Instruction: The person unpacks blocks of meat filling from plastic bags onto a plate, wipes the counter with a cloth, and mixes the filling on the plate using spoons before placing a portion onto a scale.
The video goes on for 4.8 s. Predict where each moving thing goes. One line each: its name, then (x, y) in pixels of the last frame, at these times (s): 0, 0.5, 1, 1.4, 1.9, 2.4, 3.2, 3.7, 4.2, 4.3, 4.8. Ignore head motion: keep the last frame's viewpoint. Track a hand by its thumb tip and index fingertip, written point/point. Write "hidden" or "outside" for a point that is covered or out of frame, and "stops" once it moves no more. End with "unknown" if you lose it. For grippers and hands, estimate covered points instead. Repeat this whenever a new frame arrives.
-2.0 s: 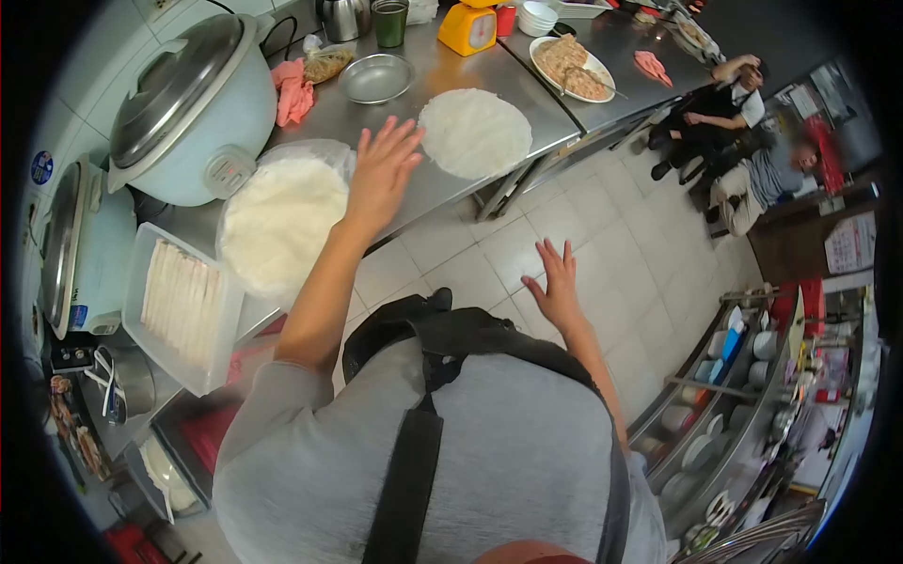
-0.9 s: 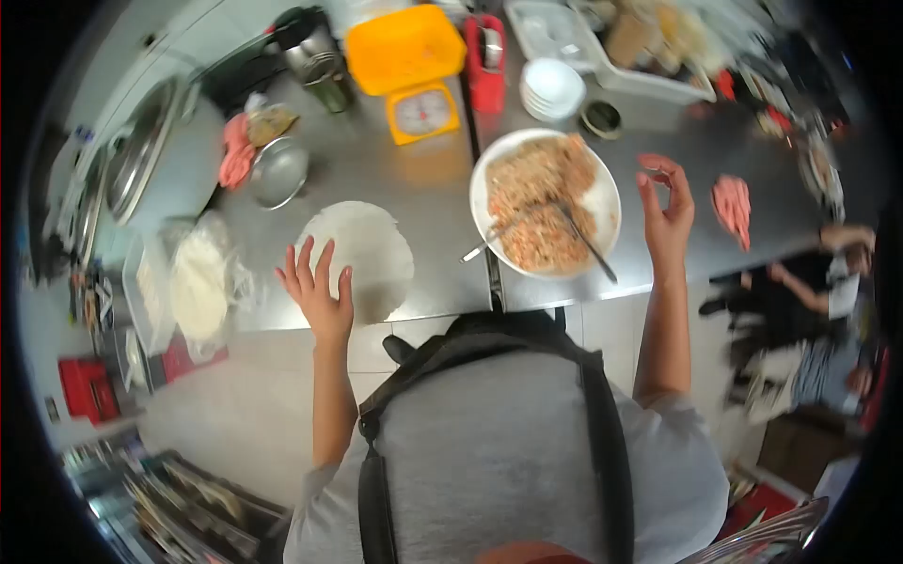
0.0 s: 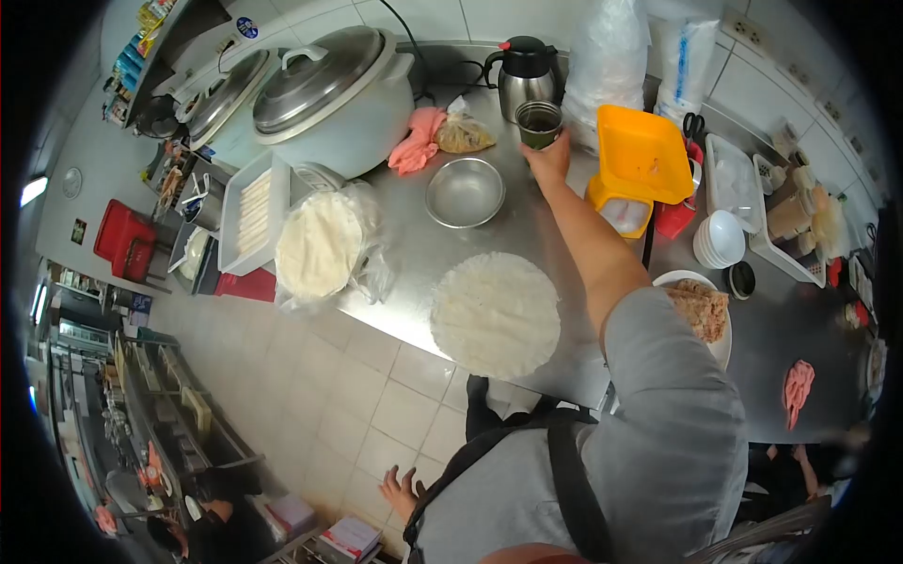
green metal tumbler cup: (539, 128) (424, 176) (216, 536) hidden hidden hidden hidden hidden outside (644, 531) (806, 328)
left hand: (417, 481)/(409, 466) (364, 405)/(361, 391) (385, 419)/(385, 408) (373, 427)/(371, 420) (378, 417)/(375, 409) (377, 415)/(375, 407) (376, 414)/(373, 406) (378, 412)/(375, 405) (380, 407)/(378, 399) (382, 400)/(380, 392) (373, 385)/(374, 373)
right hand: (518, 141)/(561, 120) (388, 240)/(446, 131) (248, 462)/(161, 455) unknown

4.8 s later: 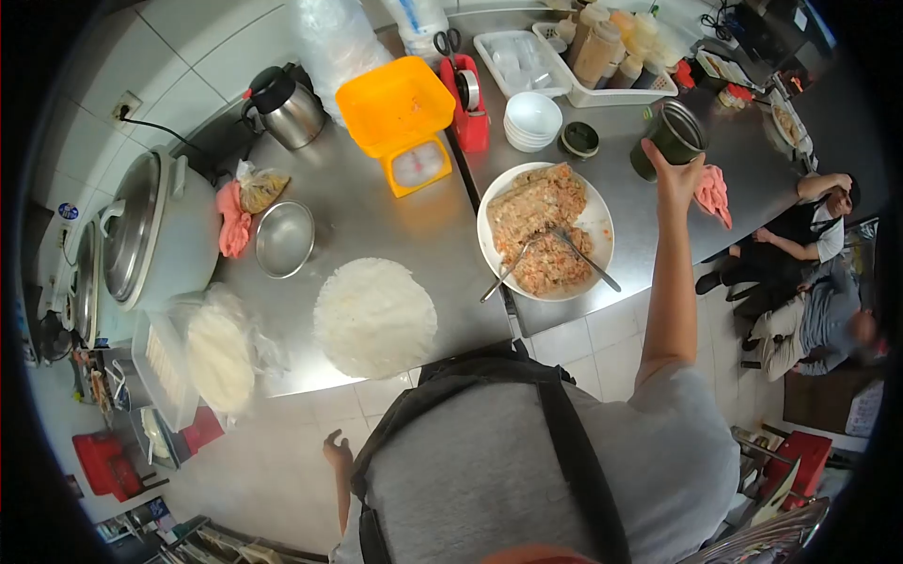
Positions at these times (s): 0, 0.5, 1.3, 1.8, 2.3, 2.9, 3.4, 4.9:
green metal tumbler cup: (669, 140) (629, 135) stops
metal spoon: (509, 269) (509, 269) (514, 260) (520, 240) (505, 259) (526, 268) (516, 271) (559, 272)
metal fork: (587, 259) (587, 259) (587, 259) (580, 243) (592, 273) (587, 296) (601, 279) (618, 243)
left hand: (344, 436)/(338, 426) (292, 383)/(286, 368) (514, 287)/(503, 266) (508, 269)/(517, 247) (475, 292)/(495, 269) (493, 288)/(511, 277) (492, 302)/(514, 278) (561, 297)/(569, 278)
right hand: (642, 138)/(679, 131) (614, 142)/(643, 133) (670, 212)/(673, 204) (605, 259)/(607, 254) (630, 286)/(614, 274) (624, 314)/(611, 299) (640, 290)/(625, 279) (651, 241)/(638, 235)

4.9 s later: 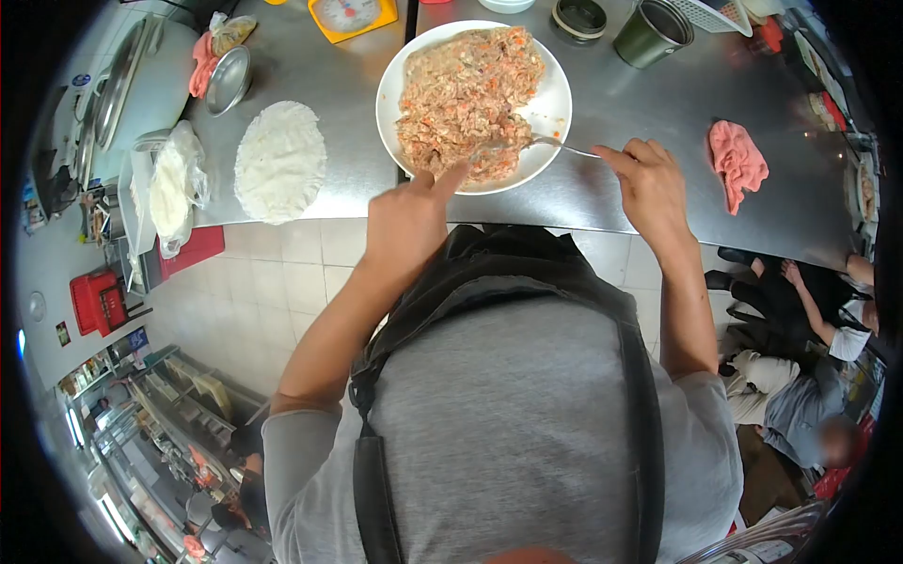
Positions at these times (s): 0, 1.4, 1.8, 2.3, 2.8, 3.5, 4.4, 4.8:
metal spoon: (471, 157) (428, 151) (463, 163) (458, 169) (466, 155) (479, 176) (437, 170) (426, 195)
metal fork: (564, 147) (544, 167) (563, 167) (564, 168) (558, 172) (560, 175) (553, 179) (546, 184)
left hand: (436, 184)/(460, 163) (396, 192)/(420, 166) (422, 199)/(449, 176) (419, 195)/(446, 174) (430, 186)/(455, 162) (440, 203)/(464, 181) (405, 208)/(433, 183) (401, 212)/(422, 192)
right hand: (620, 166)/(601, 149) (603, 188)/(580, 167) (621, 189)/(602, 168) (617, 187)/(599, 167) (611, 190)/(595, 171) (608, 189)/(593, 172) (608, 189)/(590, 173) (596, 189)/(579, 177)

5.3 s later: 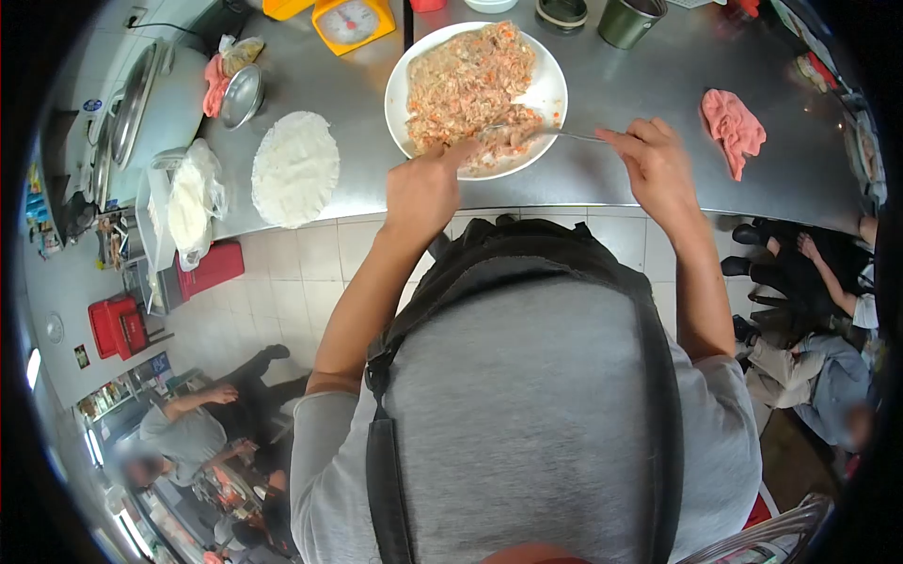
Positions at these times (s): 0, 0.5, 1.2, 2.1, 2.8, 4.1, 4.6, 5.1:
metal spoon: (477, 138) (475, 122) (484, 142) (463, 154) (430, 124) (414, 117) outside outside
metal fork: (567, 134) (581, 133) (601, 111) (605, 103) (510, 115) (504, 142) (560, 120) (559, 114)
portion of meat filling: hidden hidden hidden hidden hidden (449, 104) outside outside
left hand: (447, 164)/(469, 139) (452, 164)/(468, 138) (471, 148)/(487, 140) (454, 156)/(467, 144) (422, 130)/(433, 115) (407, 122)/(424, 105) (250, 5)/outside (269, 4)/outside
right hand: (624, 149)/(603, 132) (627, 139)/(612, 127) (661, 127)/(642, 111) (672, 141)/(653, 115) (572, 154)/(539, 120) (557, 177)/(530, 145) (588, 173)/(574, 140) (591, 172)/(577, 138)

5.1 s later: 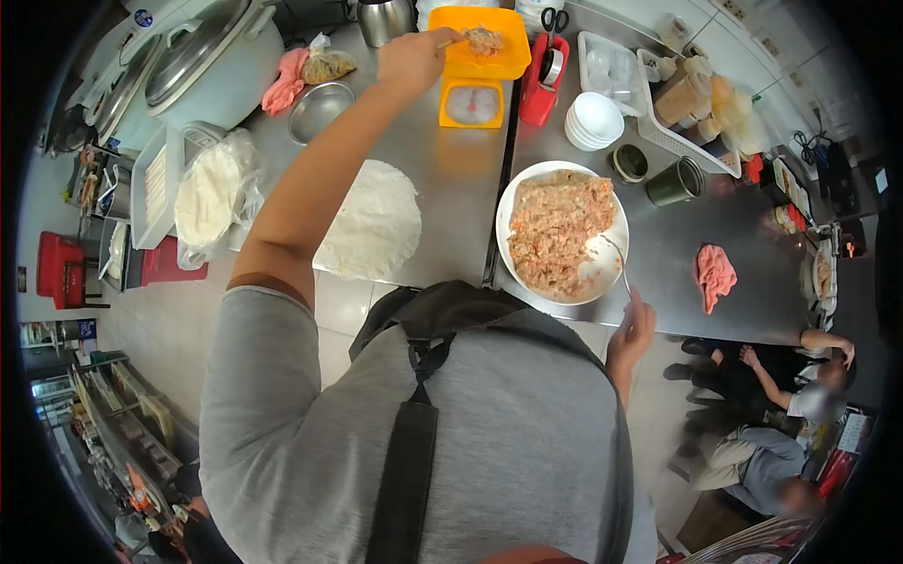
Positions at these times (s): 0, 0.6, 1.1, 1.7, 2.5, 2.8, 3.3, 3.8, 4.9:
metal spoon: (460, 38) (466, 32) (464, 29) (455, 31) (455, 34) (454, 37) (452, 44) hidden (536, 232)
metal fork: (622, 262) (618, 253) (616, 243) (615, 245) (614, 243) (613, 245) (613, 245) (611, 247) (588, 266)
left hand: (436, 48)/(455, 35) (438, 45)/(456, 33) (440, 40)/(454, 34) (435, 40)/(448, 32) (434, 39)/(442, 30) (435, 37)/(443, 30) (436, 49)/(443, 43) (442, 46)/(440, 30) (511, 237)/(523, 231)
right hand: (631, 307)/(632, 284) (629, 291)/(627, 268) (629, 284)/(628, 263) (628, 285)/(626, 262) (627, 283)/(625, 261) (627, 283)/(625, 261) (626, 284)/(624, 261) (625, 286)/(624, 264) (623, 299)/(617, 281)

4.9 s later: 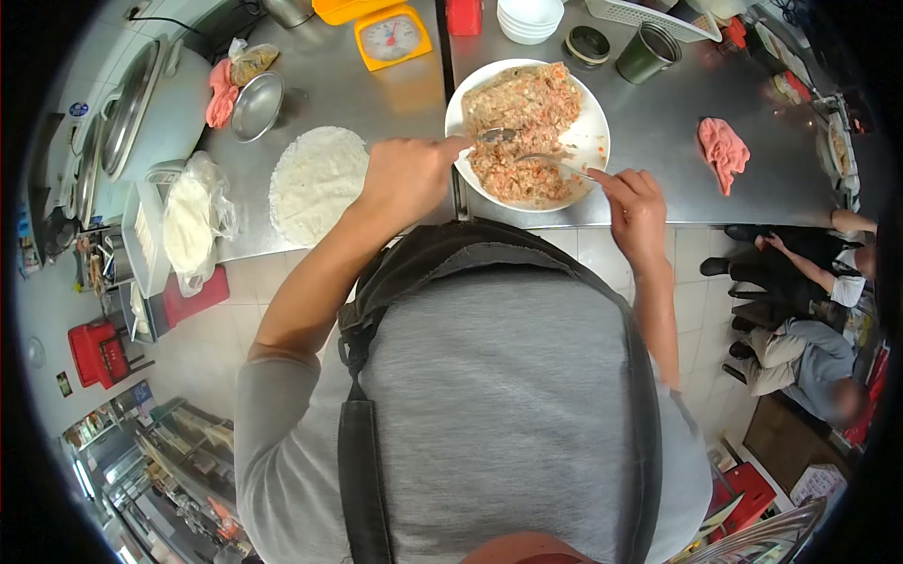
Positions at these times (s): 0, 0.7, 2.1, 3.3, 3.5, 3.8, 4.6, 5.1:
metal spoon: (477, 138) (459, 134) outside outside outside outside (567, 157) (559, 199)
metal fork: (557, 161) (548, 126) (565, 78) (584, 76) (585, 75) (575, 68) (620, 189) (624, 184)
left hand: (449, 151)/(463, 142) (432, 144)/(442, 130) outside outside outside (336, 18)/(346, 3) (537, 175)/(558, 160) (536, 224)/(550, 204)
right hand: (611, 189)/(596, 169) (606, 166)/(587, 140) (615, 123)/(601, 98) (634, 132)/(616, 97) (632, 126)/(616, 93) (625, 110)/(609, 85) (668, 201)/(653, 188) (672, 188)/(655, 178)

